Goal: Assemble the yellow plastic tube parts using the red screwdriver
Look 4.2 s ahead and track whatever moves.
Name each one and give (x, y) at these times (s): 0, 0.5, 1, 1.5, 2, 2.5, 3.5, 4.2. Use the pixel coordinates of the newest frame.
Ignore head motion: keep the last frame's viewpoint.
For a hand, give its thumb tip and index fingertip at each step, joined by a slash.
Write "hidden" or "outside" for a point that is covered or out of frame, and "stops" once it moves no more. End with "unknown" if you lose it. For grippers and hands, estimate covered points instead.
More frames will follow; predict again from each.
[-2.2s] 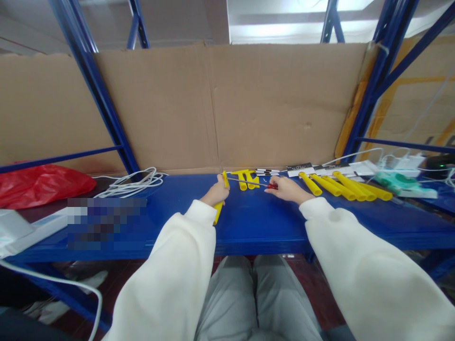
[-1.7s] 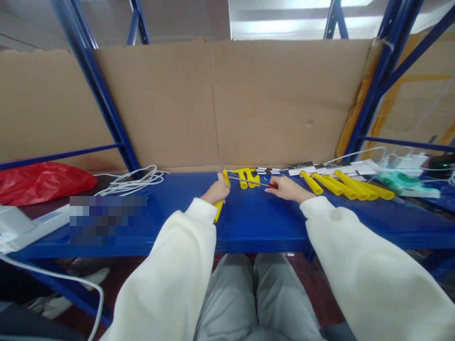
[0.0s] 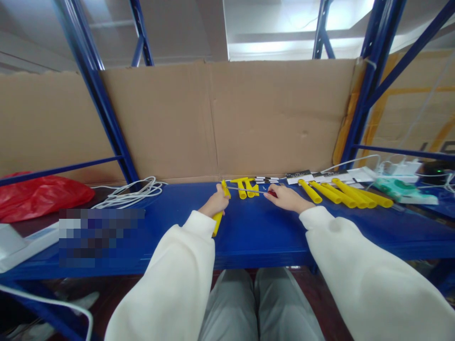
red-handled screwdriver: (261, 192) (262, 193) (262, 193) (263, 193) (264, 193) (265, 202) stops
right hand: (266, 194)/(269, 195) (266, 196)/(269, 196) (267, 197)/(270, 195) (268, 198)/(272, 196) (270, 196)/(273, 196) (272, 202)/(270, 203) (233, 189)/(230, 189) (230, 186)/(236, 190)

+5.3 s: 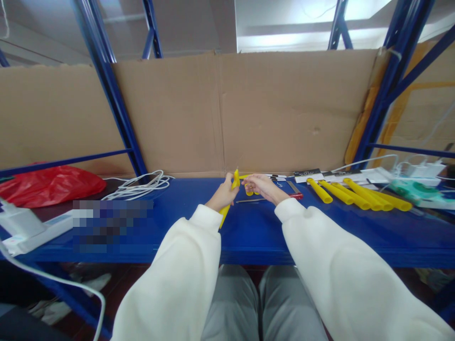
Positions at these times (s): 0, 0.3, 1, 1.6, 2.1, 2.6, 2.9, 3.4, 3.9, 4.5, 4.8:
yellow T-shaped tube handle: (230, 197) (232, 199) (232, 200) (234, 199) (234, 199) (236, 204) stops
flat metal blade: hidden hidden hidden hidden hidden (255, 181) (260, 176) (294, 180) (293, 184) stops
small metal screw: (242, 182) (274, 174) (281, 184) (281, 184) hidden hidden hidden hidden hidden hidden hidden
left hand: (239, 187)/(238, 180) (240, 190)/(240, 182) (243, 192)/(242, 184) (244, 191)/(243, 184) (248, 191)/(246, 183) (258, 196)/(254, 185) (257, 194)/(252, 184) (255, 195)/(251, 186) stops
right hand: (243, 178)/(245, 180) (274, 173)/(274, 176) (280, 184)/(281, 183) (281, 182)/(280, 184) (263, 182)/(260, 182) (256, 186)/(261, 188) (262, 178)/(267, 181) (295, 179)/(294, 178) (295, 186)/(291, 186) stops

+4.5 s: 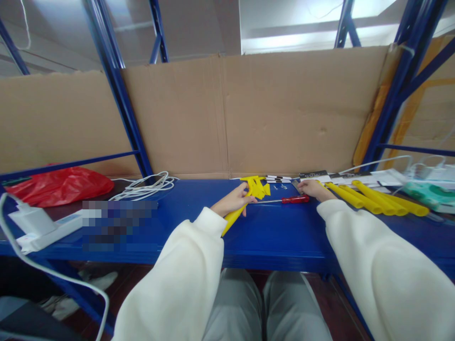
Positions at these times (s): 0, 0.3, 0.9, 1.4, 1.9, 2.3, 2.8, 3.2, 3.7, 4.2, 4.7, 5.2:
small yellow clamp plate: hidden hidden hidden hidden (261, 186) (270, 181) (269, 187) stops
left hand: (260, 199)/(255, 190) (259, 199)/(255, 190) (259, 197)/(254, 188) (259, 191)/(255, 182) (260, 196)/(258, 196) (252, 188)/(251, 187) (252, 187)/(252, 186) (252, 188)/(252, 187) (251, 188)/(251, 187) (251, 188)/(252, 188) (250, 189)/(252, 188) (245, 188)/(246, 182)
right hand: (300, 190)/(295, 189) (300, 190)/(296, 191) (299, 191)/(296, 190) (271, 180)/(267, 171) (265, 184)/(265, 191) (276, 182)/(273, 185) (272, 186)/(270, 186) (267, 187)/(270, 187) (264, 193)/(266, 192) (263, 191)/(265, 190) (265, 191)/(264, 189) (266, 180)/(263, 179)

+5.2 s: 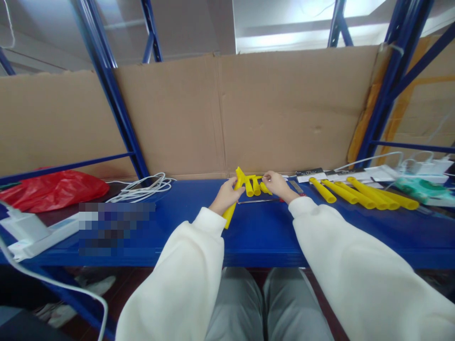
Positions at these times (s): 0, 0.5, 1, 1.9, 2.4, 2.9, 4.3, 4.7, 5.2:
yellow T-shaped tube handle: (235, 198) (243, 196) (242, 180) (238, 182) (241, 183) (243, 184) (244, 188) stops
yellow T-shaped tube handle: (322, 190) (322, 190) (322, 190) (322, 190) (322, 190) (322, 190) (257, 171) (256, 180) (259, 179)
black and white label card: (311, 174) (311, 174) (311, 174) (311, 174) (311, 174) (311, 174) (247, 160) (243, 167) (249, 166)
left hand: (244, 188)/(244, 182) (252, 196)/(252, 177) (240, 188)/(240, 177) (238, 195)/(236, 182) (248, 188)/(246, 181) (238, 181)/(240, 174) (247, 180)/(243, 171) (232, 171)/(231, 172) (240, 175)/(232, 167)
right hand: (263, 179)/(261, 178) (254, 174)/(253, 174) (264, 172)/(265, 163) (264, 184)/(258, 181) (266, 184)/(261, 182) (278, 178)/(275, 177) (259, 178)/(257, 171) (257, 187)/(253, 177) (260, 185)/(257, 174)

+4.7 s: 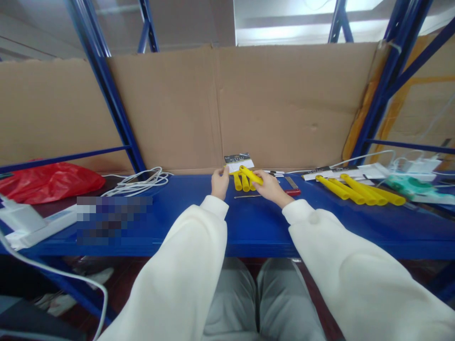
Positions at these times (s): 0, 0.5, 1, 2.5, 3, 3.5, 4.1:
yellow T-shaped tube handle: (251, 175) (255, 174) (246, 171) (234, 174) (229, 174) (227, 180) (231, 190)
black and white label card: (239, 162) (245, 161) (250, 167) (242, 171) (238, 177) (249, 179) (261, 173)
left hand: (228, 166)/(227, 168) (237, 170)/(229, 163) (253, 178)/(252, 173) (220, 155)/(236, 162) (226, 165)/(227, 167) (231, 172)/(228, 166) (239, 183)/(241, 178)
right hand: (253, 182)/(249, 173) (256, 180)/(253, 170) (253, 181)/(255, 163) (252, 170)/(256, 174) (248, 175)/(253, 179) (255, 167)/(260, 173) (270, 168)/(273, 171)

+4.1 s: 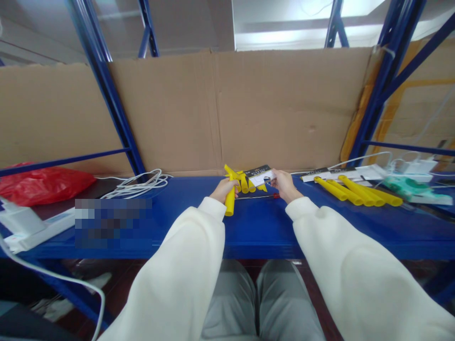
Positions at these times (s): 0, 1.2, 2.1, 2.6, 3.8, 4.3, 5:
yellow T-shaped tube handle: (230, 192) (232, 195) (231, 192) (233, 195) (236, 198) (227, 189) (221, 194)
black and white label card: (260, 175) (270, 172) (250, 176) (263, 164) hidden (275, 173) (275, 173)
left hand: (239, 185)/(240, 180) (242, 190)/(244, 186) (236, 184)/(239, 180) (239, 184)/(239, 180) (244, 188)/(245, 184) (234, 180)/(235, 176) (227, 188)/(229, 185)
right hand: (269, 170)/(272, 172) (277, 175)/(279, 171) (247, 183)/(246, 177) (269, 166)/(269, 164) unknown

